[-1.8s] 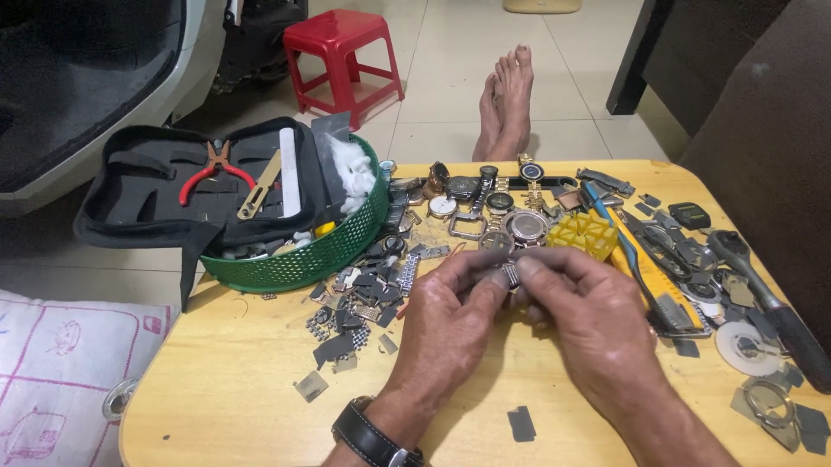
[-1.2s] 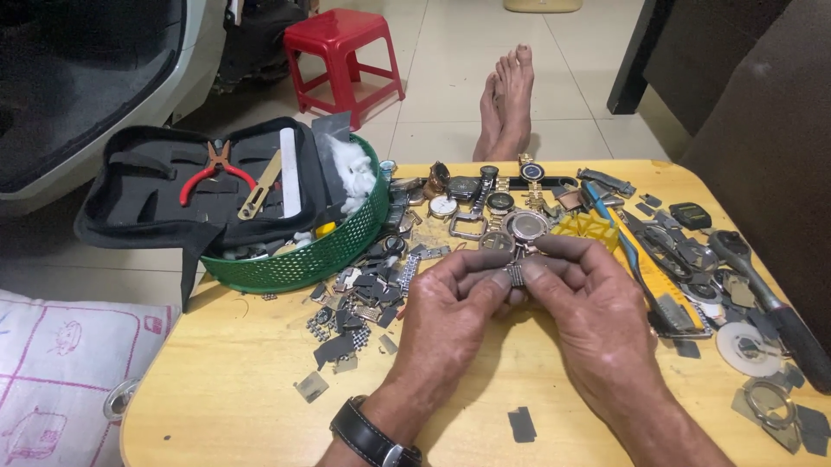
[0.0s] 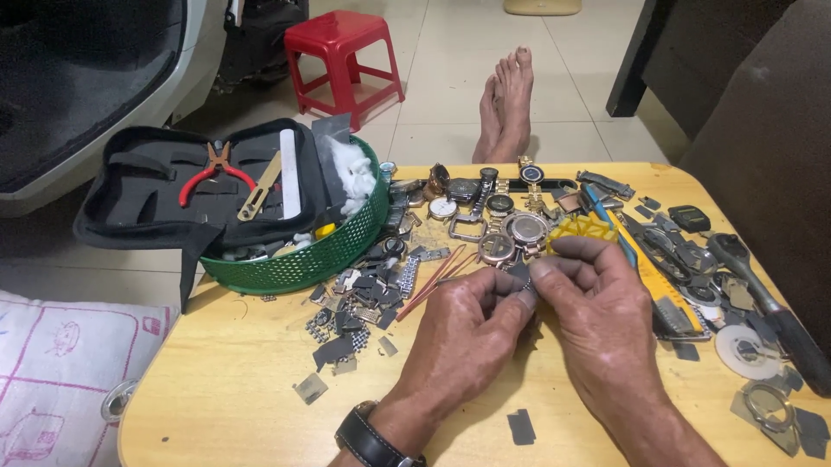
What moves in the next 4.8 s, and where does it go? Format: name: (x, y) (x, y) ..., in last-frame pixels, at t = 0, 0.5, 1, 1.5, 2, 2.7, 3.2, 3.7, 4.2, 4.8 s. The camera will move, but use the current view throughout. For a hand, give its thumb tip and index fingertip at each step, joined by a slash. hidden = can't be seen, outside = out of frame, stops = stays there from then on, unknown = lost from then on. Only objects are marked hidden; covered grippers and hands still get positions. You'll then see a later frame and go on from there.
silver metal watch band piece: (531, 291) (514, 272) (515, 280) (528, 269) (531, 278) (519, 284) (517, 285) (503, 269) (527, 277) (530, 280)
left hand: (526, 307)/(532, 309) (508, 287)/(512, 269) (514, 296)/(528, 275) (509, 298)/(500, 248) (510, 299)/(494, 244) (507, 301)/(519, 273) (528, 301)/(523, 294) (505, 286)/(510, 277) (506, 305)/(521, 261) (503, 301)/(505, 254)
right hand: (541, 276)/(555, 244) (551, 264)/(554, 249) (527, 272)/(532, 256) (527, 280)/(539, 248) (536, 280)/(548, 241) (539, 280)/(556, 243) (541, 280)/(547, 250) (550, 264)/(547, 250) (524, 282)/(539, 244) (527, 280)/(547, 244)

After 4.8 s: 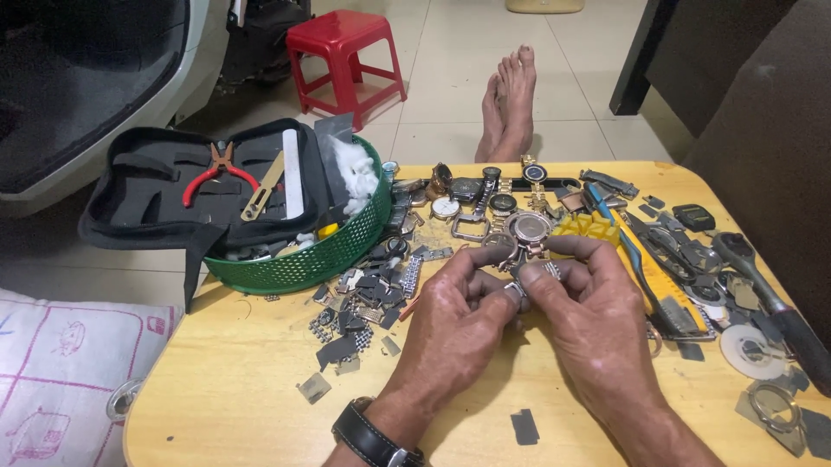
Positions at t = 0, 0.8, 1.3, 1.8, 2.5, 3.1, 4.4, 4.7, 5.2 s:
silver metal watch band piece: (532, 279) (512, 278) (517, 280) (507, 271) (506, 279) (504, 284) (512, 281) (523, 277) (513, 288)
small dark gray sandpaper piece: hidden hidden hidden (513, 276) hidden hidden hidden (532, 288) hidden
left hand: (505, 300)/(507, 253) (505, 293)/(515, 269) (522, 304)/(523, 284) (504, 287)/(513, 270) (493, 291)/(495, 244) (489, 289)/(479, 235) (500, 292)/(499, 246) (511, 290)/(503, 259) (499, 284)/(503, 265)
right hand: (530, 280)/(550, 243) (535, 283)/(549, 248) (535, 280)/(541, 252) (525, 281)/(521, 258) (526, 283)/(537, 258) (519, 286)/(516, 270) (529, 290)/(525, 261) (540, 274)/(538, 256) (527, 281)/(525, 266)

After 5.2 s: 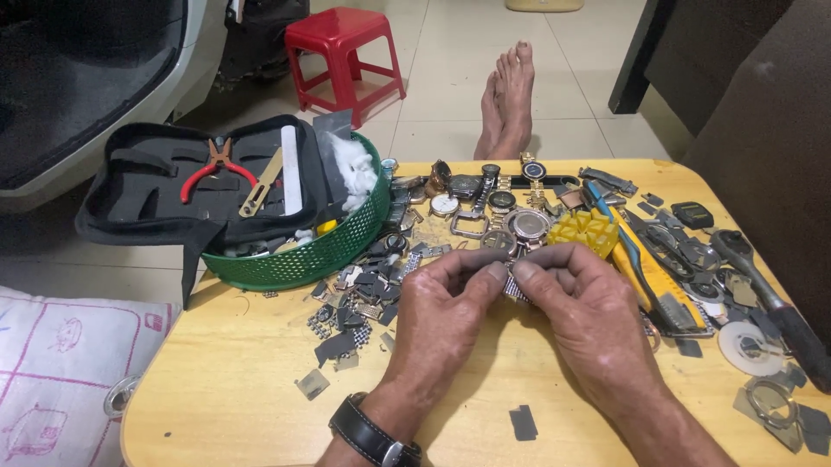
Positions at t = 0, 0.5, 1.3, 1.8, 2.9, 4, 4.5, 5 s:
silver metal watch band piece: (513, 284) (514, 277) (514, 273) (526, 285) (511, 258) (516, 266) (519, 271) (526, 270)
left hand: (499, 280)/(502, 261) (495, 274)/(495, 254) (505, 279)/(510, 275) (518, 303)/(527, 290) (511, 277)/(520, 246) (514, 285)/(530, 256) (517, 288)/(525, 253) (510, 287)/(526, 255)
right hand: (526, 277)/(524, 262) (518, 303)/(519, 269) (532, 281)/(540, 254) (542, 265)/(546, 249) (527, 255)/(536, 231) (528, 265)/(535, 234) (530, 265)/(539, 230) (547, 249)/(545, 232)

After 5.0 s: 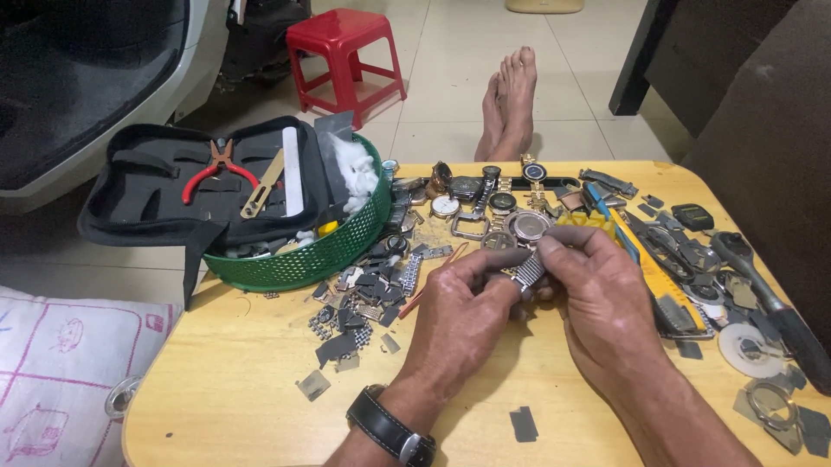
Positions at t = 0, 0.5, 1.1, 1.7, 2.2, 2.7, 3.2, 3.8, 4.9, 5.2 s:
silver metal watch band piece: (527, 271) (520, 259) (519, 267) (519, 268) (526, 275) (522, 273) (518, 265) (511, 262) (518, 258) (518, 268)
left hand: (511, 288)/(527, 256) (512, 280)/(516, 256) (517, 283)/(528, 269) (513, 283)/(520, 255) (515, 291)/(527, 260) (518, 291)/(526, 255) (507, 281)/(515, 248) (500, 278)/(508, 257) (504, 280)/(501, 247) (508, 284)/(512, 252)
right hand: (548, 250)/(546, 233) (539, 264)/(543, 228) (530, 258)/(539, 235) (534, 262)/(543, 230) (541, 252)/(544, 236) (531, 263)/(543, 235) (537, 253)/(543, 236) (530, 256)/(537, 234) (528, 264)/(538, 232) (536, 257)/(552, 229)

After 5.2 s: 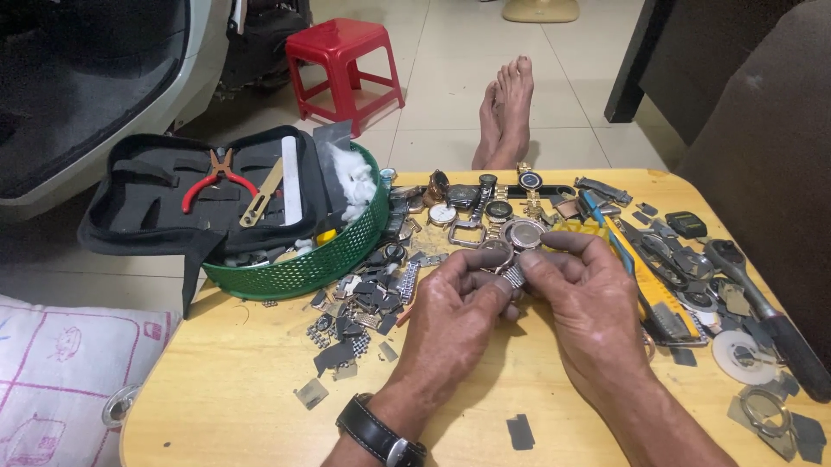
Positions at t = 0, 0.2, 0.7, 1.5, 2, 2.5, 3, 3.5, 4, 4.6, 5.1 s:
silver metal watch band piece: (514, 275) (521, 276) (526, 281) (501, 265) (505, 275) (503, 272) (510, 277) (509, 275) (513, 276) (502, 262) (507, 276)
left hand: (504, 291)/(507, 259) (503, 293)/(515, 266) (514, 295)/(524, 278) (500, 281)/(500, 262) (511, 286)/(518, 264) (497, 291)/(497, 252) (496, 290)/(496, 253) (492, 289)/(501, 261) (492, 288)/(510, 258) (493, 272)/(509, 275) (509, 293)/(534, 284)
right hand: (531, 264)/(547, 237) (541, 255)/(551, 243) (539, 256)/(546, 246) (525, 268)/(536, 253) (512, 266)/(527, 238) (512, 279)/(523, 241) (526, 264)/(538, 244) (528, 268)/(533, 243) (532, 264)/(539, 249) (526, 263)/(531, 251) (519, 269)/(527, 241)

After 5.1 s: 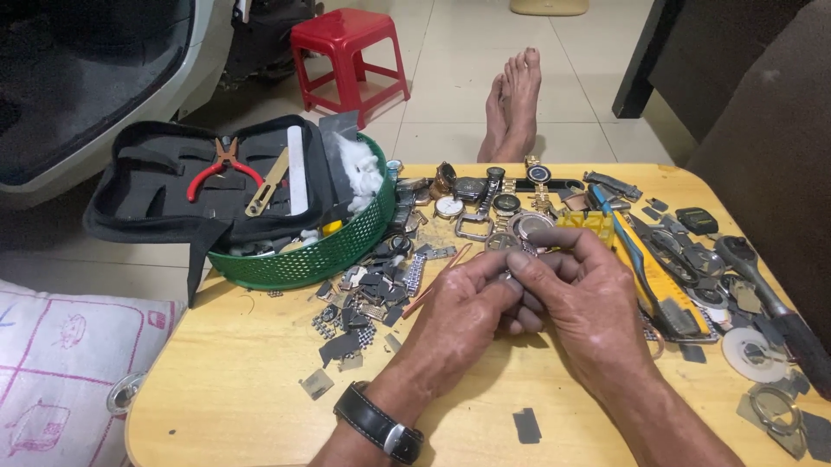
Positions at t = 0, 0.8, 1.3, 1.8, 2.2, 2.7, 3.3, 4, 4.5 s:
silver metal watch band piece: (512, 270) (512, 260) (519, 261) (517, 264) (523, 257) (522, 265) (525, 261) (518, 265) (521, 270)
left hand: (514, 287)/(539, 277) (513, 278)/(530, 254) (516, 289)/(524, 240) (513, 287)/(521, 240) (509, 285)/(519, 262) (506, 285)/(499, 237) (504, 283)/(508, 250) (506, 277)/(508, 259) (508, 281)/(513, 273)
right hand: (524, 263)/(532, 235) (527, 269)/(524, 245) (531, 266)/(534, 233) (532, 266)/(536, 235) (523, 270)/(530, 234) (529, 269)/(536, 228) (532, 270)/(546, 225) (535, 265)/(549, 231) (539, 258)/(547, 237)

